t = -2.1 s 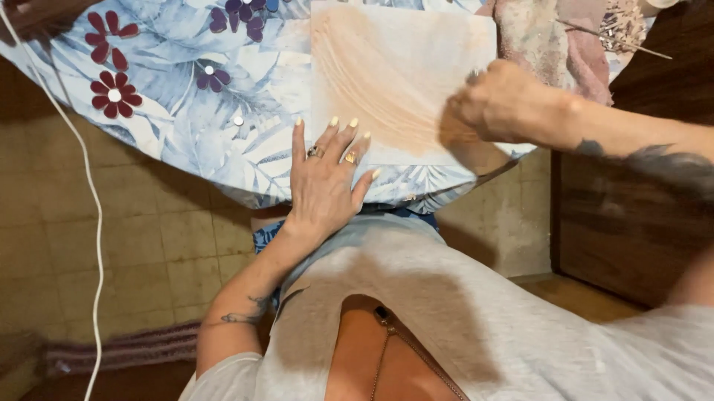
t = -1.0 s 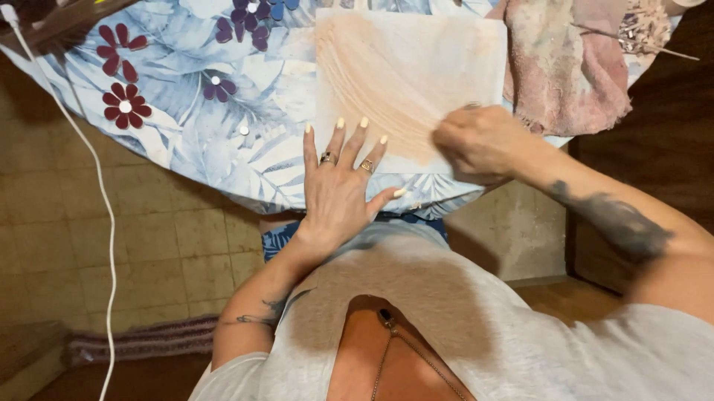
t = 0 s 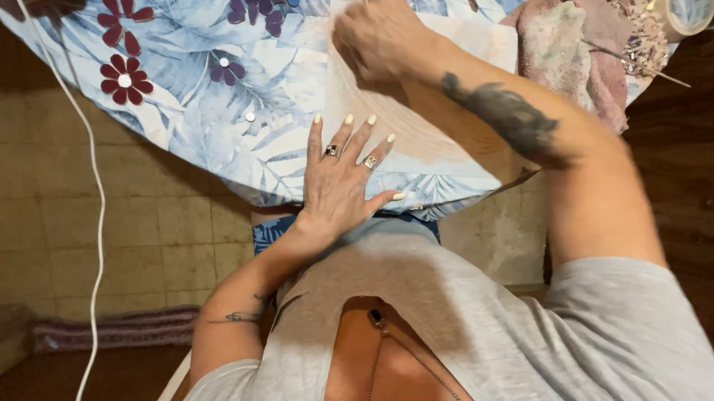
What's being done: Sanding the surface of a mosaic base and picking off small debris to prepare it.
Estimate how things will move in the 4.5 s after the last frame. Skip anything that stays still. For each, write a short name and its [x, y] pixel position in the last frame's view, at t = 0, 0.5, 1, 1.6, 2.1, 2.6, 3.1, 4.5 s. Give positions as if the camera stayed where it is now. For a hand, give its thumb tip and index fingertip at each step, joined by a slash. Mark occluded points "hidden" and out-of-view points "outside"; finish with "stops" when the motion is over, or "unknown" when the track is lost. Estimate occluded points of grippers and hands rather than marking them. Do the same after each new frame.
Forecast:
small maroon petal-shaped mosaic tile: hidden [449, 132] [445, 135] hidden hidden hidden hidden [405, 123]
left hand: [401, 193]/[389, 140] [401, 196]/[391, 140] [402, 194]/[392, 139] [397, 193]/[391, 139] [402, 197]/[392, 141] [399, 196]/[389, 140] [401, 199]/[391, 142] [406, 133]/[415, 103]
right hand: [345, 55]/[356, 50] [455, 141]/[453, 139] [444, 132]/[445, 138] [338, 38]/[349, 42] [449, 150]/[453, 145] [369, 84]/[377, 80] [484, 161]/[486, 160] [415, 107]/[405, 136]

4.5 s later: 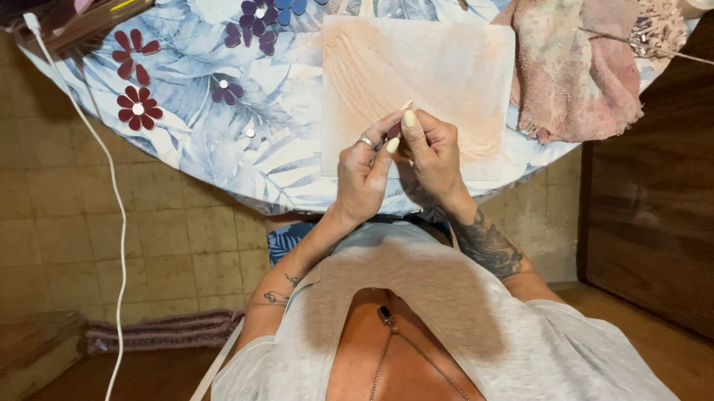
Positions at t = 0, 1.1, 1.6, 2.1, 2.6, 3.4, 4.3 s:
small maroon petal-shaped mosaic tile: [394, 130] [395, 139] [404, 138] [412, 137] [420, 136] [419, 144] hidden
left hand: [394, 140]/[402, 110] [394, 148]/[399, 119] [398, 169]/[398, 139] [400, 173]/[398, 139] [429, 139]/[420, 121] [405, 143]/[412, 135] [404, 174]/[397, 134]
right hand: [404, 114]/[396, 142] [400, 132]/[399, 152] [440, 133]/[446, 135] [426, 116]/[435, 116] [429, 139]/[417, 151] [432, 132]/[417, 151] [459, 87]/[461, 91]

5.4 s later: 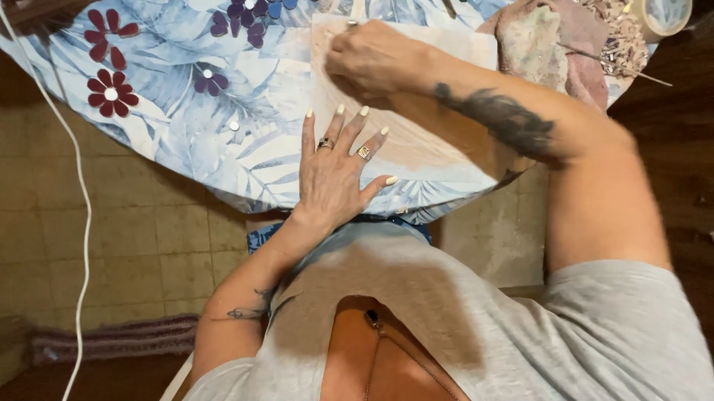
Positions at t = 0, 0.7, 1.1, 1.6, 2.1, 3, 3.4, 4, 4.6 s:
small maroon petal-shaped mosaic tile: hidden [392, 120] [402, 109] [404, 118] [404, 127] [392, 137] stops
left hand: [390, 177]/[383, 131] [377, 130]/[391, 101] [395, 114]/[399, 106] [399, 125]/[404, 108] [400, 140]/[397, 122] [397, 148]/[393, 121] [396, 148]/[390, 120] [400, 149]/[395, 123] [392, 151]/[392, 127]
right hand: [343, 68]/[350, 70] [402, 108]/[391, 129] [402, 108]/[389, 130] [408, 98]/[394, 126] [409, 104]/[399, 133] [411, 115]/[406, 156] [411, 118]/[393, 146] [395, 130]/[388, 149] [400, 140]/[380, 142]

